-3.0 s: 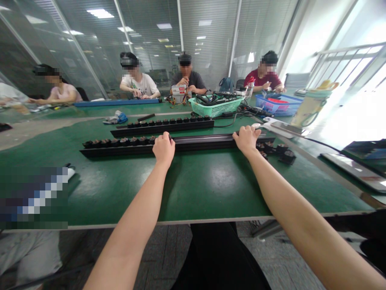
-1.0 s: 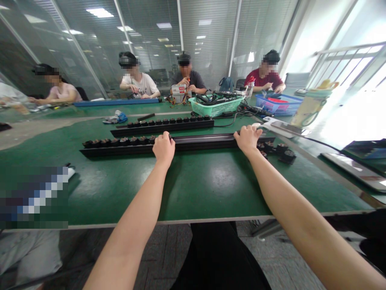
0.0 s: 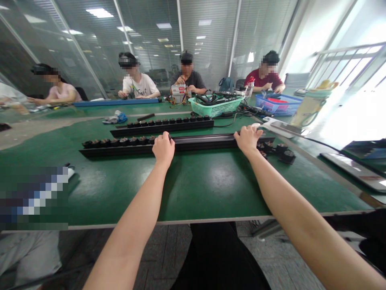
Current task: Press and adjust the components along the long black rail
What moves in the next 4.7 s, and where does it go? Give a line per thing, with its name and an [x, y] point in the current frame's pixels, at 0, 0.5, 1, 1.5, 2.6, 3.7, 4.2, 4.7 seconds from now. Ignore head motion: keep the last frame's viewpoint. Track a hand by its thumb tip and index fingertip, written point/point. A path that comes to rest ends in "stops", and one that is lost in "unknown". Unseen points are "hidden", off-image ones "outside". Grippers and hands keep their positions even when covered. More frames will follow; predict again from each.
right hand: [237, 132]/[241, 133] [239, 132]/[243, 133] [239, 132]/[243, 133] [242, 132]/[246, 133] [242, 130]/[247, 134] [244, 131]/[247, 135] stops

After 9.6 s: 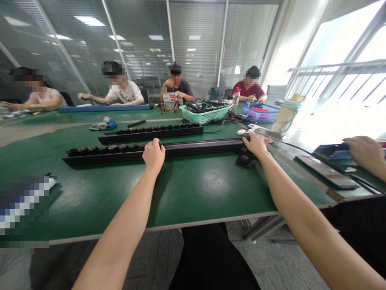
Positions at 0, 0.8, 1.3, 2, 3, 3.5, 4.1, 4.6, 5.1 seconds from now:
right hand: [244, 138]/[246, 138] [244, 138]/[247, 135] [246, 137]/[246, 136] [249, 138]/[250, 136] [251, 136]/[252, 138] [251, 137]/[252, 138] [251, 139]/[253, 138] stops

